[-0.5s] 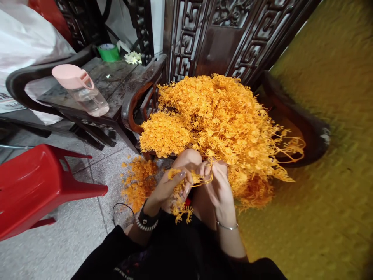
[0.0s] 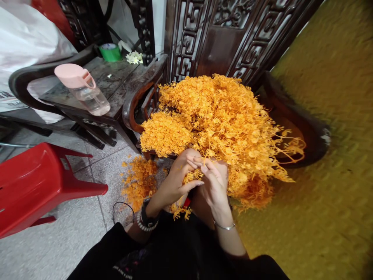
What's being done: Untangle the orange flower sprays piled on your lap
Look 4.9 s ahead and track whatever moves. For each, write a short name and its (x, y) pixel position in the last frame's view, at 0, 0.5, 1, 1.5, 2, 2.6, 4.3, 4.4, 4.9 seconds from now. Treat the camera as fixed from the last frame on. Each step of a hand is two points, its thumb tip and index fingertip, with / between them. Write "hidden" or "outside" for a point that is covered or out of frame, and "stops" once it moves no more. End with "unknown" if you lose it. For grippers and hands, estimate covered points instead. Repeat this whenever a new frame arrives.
orange flower spray: (186, 191) (185, 183) (188, 184) (190, 189) (203, 193) (193, 188) (198, 201) (199, 201) (196, 197)
left hand: (200, 181)/(203, 167) (179, 167)/(189, 183) (182, 168)/(188, 166) (175, 166)/(177, 173) (159, 127)/(159, 127) (158, 122)/(160, 122) (159, 163)/(166, 173) (156, 161)/(163, 170) (152, 153)/(157, 163)
right hand: (201, 166)/(197, 160) (213, 160)/(212, 155) (218, 160)/(217, 150) (225, 165)/(222, 163) (247, 162)/(249, 160) (231, 156)/(231, 154) (239, 166)/(231, 166) (236, 167)/(228, 166) (227, 168)/(220, 168)

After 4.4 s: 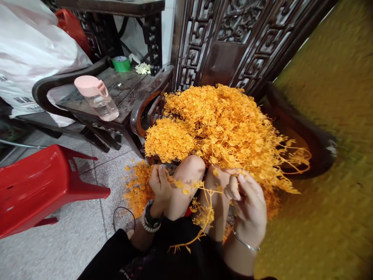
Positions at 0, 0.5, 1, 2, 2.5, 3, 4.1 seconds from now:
orange flower spray: (201, 208) (198, 204) (200, 207) (196, 211) (196, 212) (202, 212) (207, 219)
left hand: (160, 166)/(166, 175) (156, 158)/(160, 168) (157, 156)/(161, 166) (190, 172)/(189, 167) (193, 172)/(192, 174) (174, 157)/(178, 158) (186, 165)/(180, 178)
right hand: (238, 175)/(230, 174) (230, 176)/(223, 176) (235, 185)/(224, 176) (195, 187)/(194, 190) (191, 184)/(193, 193) (208, 186)/(206, 199) (215, 185)/(211, 200)

